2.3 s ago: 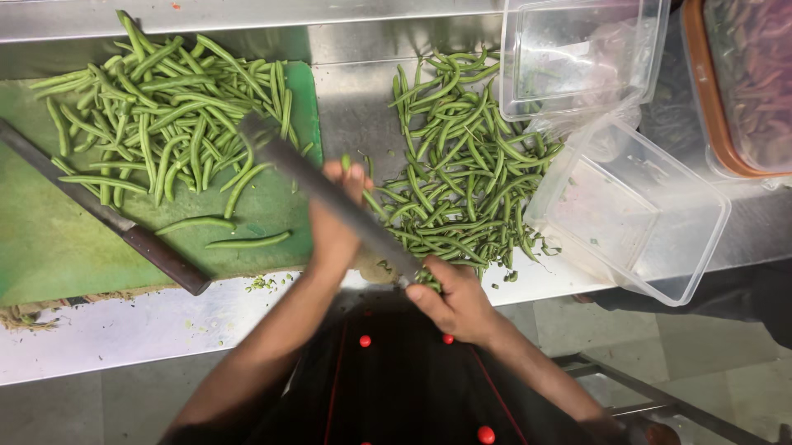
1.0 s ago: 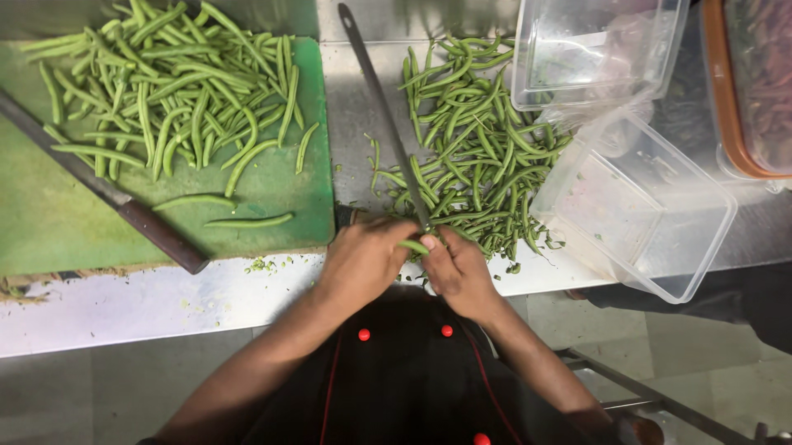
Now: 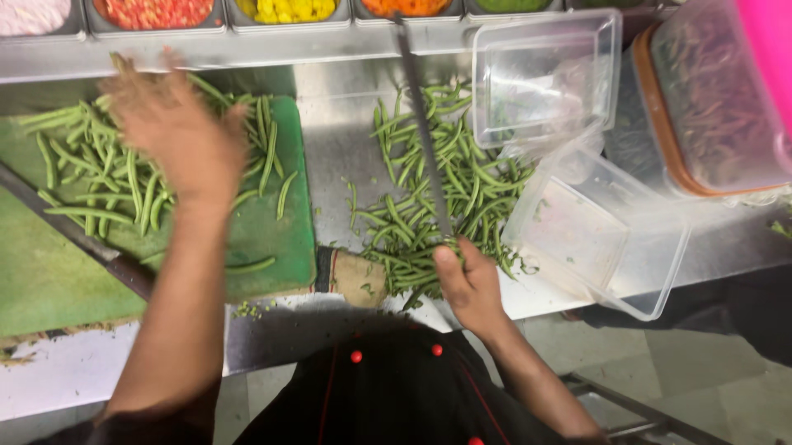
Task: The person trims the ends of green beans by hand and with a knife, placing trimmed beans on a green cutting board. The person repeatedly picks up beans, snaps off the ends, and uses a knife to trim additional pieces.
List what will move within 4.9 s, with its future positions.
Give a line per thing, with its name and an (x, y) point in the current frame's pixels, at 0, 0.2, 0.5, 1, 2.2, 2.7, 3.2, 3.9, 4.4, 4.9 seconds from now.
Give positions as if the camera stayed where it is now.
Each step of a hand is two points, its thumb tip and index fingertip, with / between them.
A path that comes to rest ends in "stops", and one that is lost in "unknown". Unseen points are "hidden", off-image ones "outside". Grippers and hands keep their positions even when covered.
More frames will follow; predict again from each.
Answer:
long knife with a hole in the blade tip: (427, 148) (490, 154) (504, 155) (399, 145) (344, 191) (469, 209) (456, 192) (353, 170) (407, 204) (398, 141)
small bunch of green beans: hidden hidden hidden (373, 224) (373, 257) (378, 249) (384, 239) (303, 243) (329, 209) (337, 194)
left hand: (251, 104)/(197, 67) (431, 107)/(421, 83) (416, 156)/(412, 143) (366, 237)/(368, 212) (362, 241)/(361, 240) (403, 221)/(401, 220) (409, 227)/(403, 221) (310, 218)/(325, 223) (346, 199)/(340, 199) (347, 206)/(338, 202)
right hand: (439, 252)/(440, 264) (481, 243)/(476, 263) (490, 250)/(482, 267) (408, 246)/(410, 249) (394, 278)/(400, 289) (473, 266)/(470, 282) (459, 231)/(448, 248) (394, 270)/(396, 272) (413, 265)/(413, 273) (412, 211)/(412, 226)

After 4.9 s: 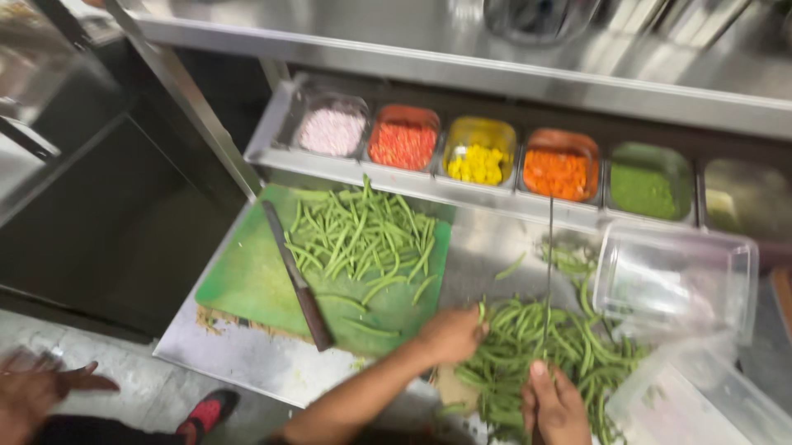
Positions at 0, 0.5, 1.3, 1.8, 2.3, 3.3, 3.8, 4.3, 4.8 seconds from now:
long knife with a hole in the blade tip: (548, 303) (503, 308) (532, 329) (506, 324) (519, 333) (474, 320) (483, 320) (448, 336) (476, 330)
small bunch of green beans: (480, 316) (495, 391) (490, 347) (505, 399) hidden hidden hidden hidden hidden
left hand: (484, 330)/(477, 325) (505, 408)/(513, 404) (508, 357)/(502, 345) (514, 392)/(514, 385) (451, 271)/(455, 270) (490, 416)/(499, 400) (498, 405)/(502, 395) (493, 405)/(499, 405) (388, 288)/(394, 283)
right hand: (539, 371)/(532, 388) (528, 375)/(513, 398) (538, 411)/(538, 397) (530, 416)/(527, 402) (537, 404)/(534, 421) (497, 425)/(516, 418) (507, 425)/(522, 421) (491, 431)/(517, 414) (507, 420)/(519, 419)

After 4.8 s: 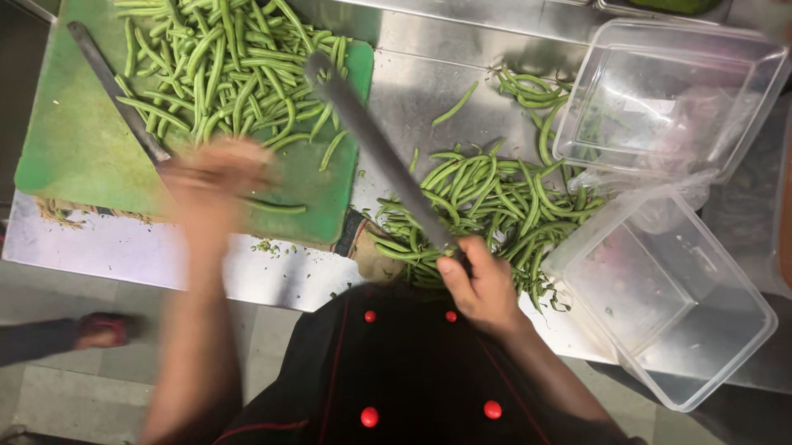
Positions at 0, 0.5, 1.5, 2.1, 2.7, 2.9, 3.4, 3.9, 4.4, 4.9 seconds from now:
long knife with a hole in the blade tip: (394, 173) (486, 121) (411, 141) (492, 151) (424, 128) (399, 164) (380, 193) (500, 127) (466, 125) (352, 188)
small bunch of green beans: hidden hidden (416, 223) (457, 220) (431, 256) (380, 202) (399, 157) (429, 212) (381, 195) (337, 196)
right hand: (442, 262)/(455, 254) (488, 214)/(494, 222) (446, 257)/(458, 248) (483, 261)/(497, 257) (455, 254)/(470, 248) (442, 266)/(459, 259) (444, 277)/(456, 268) (490, 246)/(483, 251) (477, 260)/(477, 266) (433, 275)/(441, 266)

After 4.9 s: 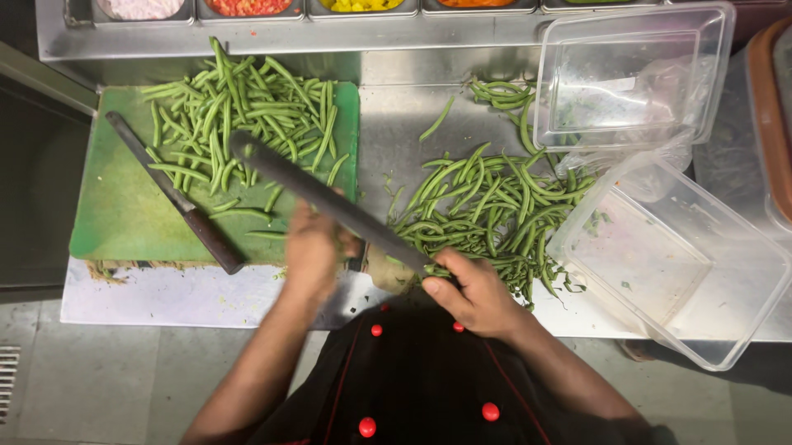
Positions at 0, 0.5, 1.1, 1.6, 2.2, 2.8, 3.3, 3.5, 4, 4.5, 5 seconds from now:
long knife with a hole in the blade tip: (346, 213) (470, 166) (384, 161) (497, 142) (460, 150) (401, 186) (374, 196) (370, 219) (441, 164) (404, 169) (360, 201)
handful of green beans: hidden hidden hidden hidden (455, 246) (441, 282) (435, 277) (430, 267) (418, 242) (420, 253) (419, 275)
left hand: (331, 203)/(336, 197) (7, 127)/outside (232, 202)/(219, 199) (297, 141)/(300, 122) (451, 250)/(452, 241) (439, 288)/(440, 273) (420, 248)/(424, 248) (380, 218)/(384, 210) (414, 255)/(411, 237) (411, 251)/(412, 236) (406, 244)/(419, 246)
right hand: (429, 282)/(438, 274) (480, 240)/(487, 234) (458, 237)/(462, 237) (517, 216)/(524, 215) (474, 251)/(479, 248) (452, 271)/(455, 267) (447, 294)/(457, 275) (454, 293)/(460, 285) (471, 267)/(473, 269) (449, 267)/(447, 281) (441, 290)/(442, 283)

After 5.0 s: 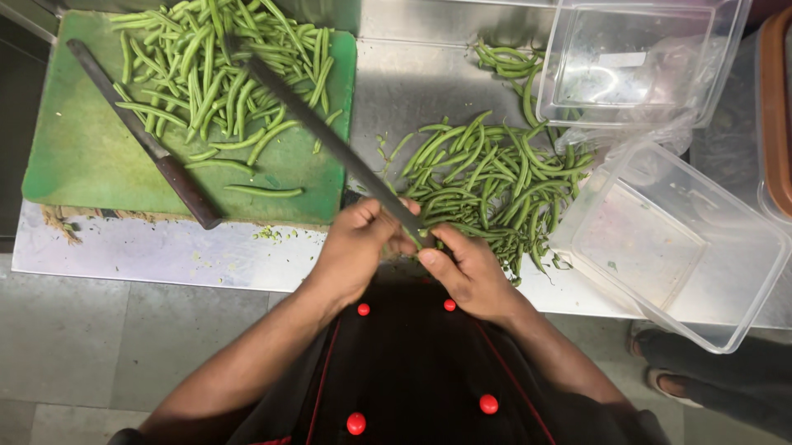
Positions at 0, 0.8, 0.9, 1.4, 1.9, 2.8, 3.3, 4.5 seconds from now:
long knife with a hole in the blade tip: (346, 157) (429, 116) (405, 140) (377, 145) (414, 124) (454, 165) (481, 144) (420, 121)
handful of green beans: (406, 237) (417, 236) (416, 239) (413, 244) (389, 206) (343, 171) (409, 138) (366, 178)
left hand: (394, 204)/(407, 208) (417, 243)/(425, 218) (404, 250)/(421, 222) (403, 247)/(414, 223) (404, 210)/(406, 205) (364, 166)/(363, 163) (414, 145)/(412, 130) (376, 158)/(381, 168)
right hand: (428, 253)/(429, 246) (454, 226)/(457, 228) (441, 232)/(447, 230) (431, 240)/(444, 230) (450, 226)/(456, 233) (466, 270)/(459, 273) (514, 217)/(487, 229) (440, 237)/(453, 224)

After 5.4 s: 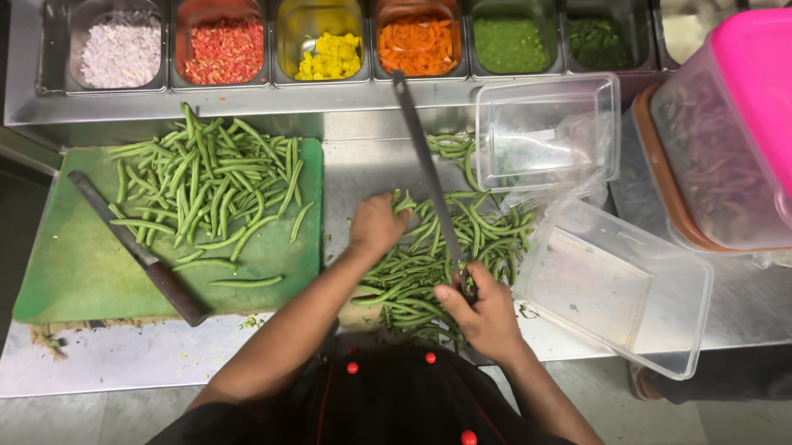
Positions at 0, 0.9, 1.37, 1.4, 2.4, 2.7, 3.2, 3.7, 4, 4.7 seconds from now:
long knife with a hole in the blade tip: (434, 192) (377, 194) (386, 217) (394, 207) (393, 205) (418, 214) (465, 188) (380, 180) (386, 189) (349, 220)
handful of green beans: (403, 204) (366, 274) (384, 222) (389, 220) (359, 275) (359, 265) (330, 252) (359, 267) (362, 259) (386, 290)
left hand: (410, 206)/(396, 202) (376, 258)/(389, 257) (395, 227)/(380, 227) (398, 225)/(383, 223) (384, 276)/(388, 272) (362, 246)/(373, 243) (334, 228)/(344, 229) (352, 242)/(365, 242) (377, 253)/(382, 248) (369, 299)/(382, 273)
right hand: (440, 287)/(457, 287) (402, 294)/(409, 294) (422, 293)/(426, 293) (427, 289)/(431, 293) (417, 264)/(418, 288) (418, 269)/(411, 274) (425, 279)/(431, 270) (403, 282)/(404, 285) (408, 287)/(407, 298) (401, 283)/(412, 293)

